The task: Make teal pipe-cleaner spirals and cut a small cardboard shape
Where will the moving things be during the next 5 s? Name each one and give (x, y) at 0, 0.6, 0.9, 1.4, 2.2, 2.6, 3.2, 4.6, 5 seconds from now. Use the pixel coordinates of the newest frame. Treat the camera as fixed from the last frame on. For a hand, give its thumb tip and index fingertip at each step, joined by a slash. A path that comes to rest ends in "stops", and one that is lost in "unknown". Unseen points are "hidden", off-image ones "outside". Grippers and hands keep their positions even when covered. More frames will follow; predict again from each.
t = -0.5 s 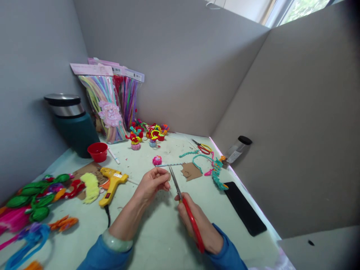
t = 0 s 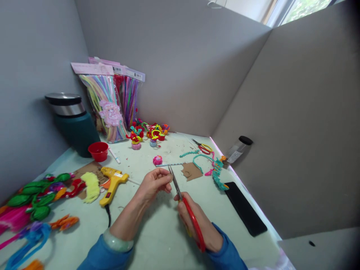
large scissors with red and yellow handles: (185, 205) (185, 205) (185, 204) (185, 205) (186, 205) (186, 206) (186, 206) (211, 203) (216, 210)
small round cardboard piece: (170, 176) (170, 176) (170, 176) (170, 175) (171, 176) (171, 176) (170, 177) (173, 187) (181, 188)
left hand: (172, 177)/(169, 175) (173, 177)/(170, 175) (173, 177)/(169, 173) (171, 175)/(168, 172) (173, 177)/(168, 175) (171, 176)/(168, 175) (172, 177)/(169, 176) (176, 190)/(177, 189) (171, 187)/(173, 187)

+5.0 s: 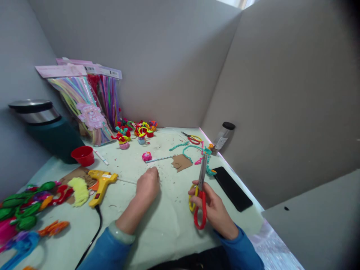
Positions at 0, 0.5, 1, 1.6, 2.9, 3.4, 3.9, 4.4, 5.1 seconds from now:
large scissors with red and yellow handles: (200, 194) (208, 192) (187, 193) (181, 192) (183, 194) (187, 197) (190, 192) (186, 194) (184, 192)
small round cardboard piece: (168, 179) (179, 179) (172, 173) (167, 172) (167, 173) (167, 175) (169, 173) (165, 173) (165, 172)
left hand: (160, 180)/(163, 179) (181, 177)/(178, 178) (173, 172)/(172, 173) (168, 171)/(167, 171) (169, 173)/(168, 174) (170, 177)/(170, 178) (170, 174)/(170, 173) (168, 173)/(167, 173) (167, 173)/(167, 173)
right hand: (195, 196)/(195, 183) (203, 190)/(199, 182) (180, 199)/(182, 188) (174, 197)/(178, 186) (177, 198)/(179, 189) (181, 201)/(183, 192) (184, 195)/(185, 188) (181, 199)/(182, 189) (177, 198)/(180, 188)

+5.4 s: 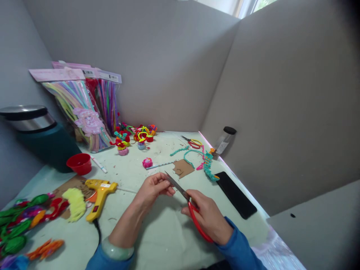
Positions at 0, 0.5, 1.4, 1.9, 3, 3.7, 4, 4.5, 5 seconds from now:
large scissors with red and yellow handles: (190, 202) (192, 203) (196, 205) (215, 201) (207, 202) (181, 214) (178, 212) (178, 211) (180, 210)
small round cardboard piece: (169, 181) (170, 182) (169, 183) (169, 179) (158, 175) (162, 173) stops
left hand: (172, 182)/(172, 182) (173, 183)/(172, 183) (175, 185)/(171, 185) (170, 181)/(170, 176) (162, 172)/(158, 172) (163, 173)/(159, 173) (163, 172)/(159, 173) (163, 173)/(159, 172) (161, 175)/(161, 174)
right hand: (183, 209)/(185, 199) (186, 209)/(188, 201) (192, 210)/(192, 203) (213, 201)/(204, 183) (202, 206)/(200, 187) (189, 200)/(172, 213) (185, 196)/(167, 210) (185, 194)/(166, 207) (189, 191)/(168, 206)

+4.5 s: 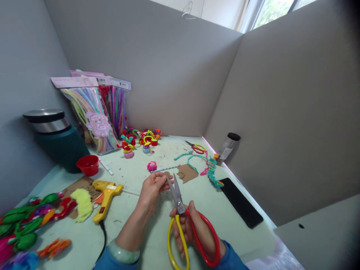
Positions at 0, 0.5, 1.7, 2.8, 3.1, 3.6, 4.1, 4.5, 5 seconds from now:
large scissors with red and yellow handles: (183, 215) (185, 214) (179, 212) (175, 213) (177, 211) (181, 211) (178, 212) (178, 212) (181, 213)
right hand: (191, 198)/(171, 211) (194, 196)/(173, 210) (181, 202)/(171, 212) (173, 207)/(168, 218) (179, 202)/(170, 214) (182, 203)/(173, 215) (174, 208)/(172, 218) (173, 208)/(175, 218) (179, 208)/(174, 220)

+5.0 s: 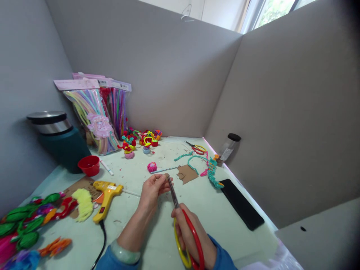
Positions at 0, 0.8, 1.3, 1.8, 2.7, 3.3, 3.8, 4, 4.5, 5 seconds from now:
large scissors with red and yellow handles: (180, 214) (188, 217) (188, 215) (190, 215) (193, 216) (193, 218) (195, 218) (196, 220) (194, 216) (194, 221)
small round cardboard piece: (167, 176) (168, 184) (170, 179) (170, 180) (170, 183) (172, 182) (170, 185) (169, 187) (171, 182) (171, 183)
left hand: (168, 175)/(167, 177) (169, 182)/(167, 185) (170, 180)/(170, 182) (170, 179)/(169, 183) (171, 183)/(169, 185) (171, 180)/(171, 184) (172, 185)/(169, 189) (172, 188)/(168, 193) (172, 181)/(171, 185) (172, 182)/(170, 186)
right hand: (178, 209)/(173, 220) (183, 215)/(189, 229) (182, 211)/(186, 221) unknown

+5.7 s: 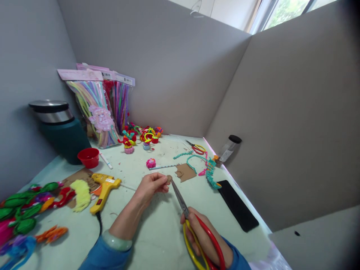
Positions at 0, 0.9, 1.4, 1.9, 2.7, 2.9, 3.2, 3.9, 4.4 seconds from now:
right hand: (190, 211)/(183, 225) (188, 216)/(195, 229) (185, 212)/(188, 223) (189, 213)/(186, 225) (190, 214)/(191, 227) (189, 214)/(190, 228) (189, 215)/(192, 229) (184, 212)/(188, 223) (190, 215)/(183, 225)

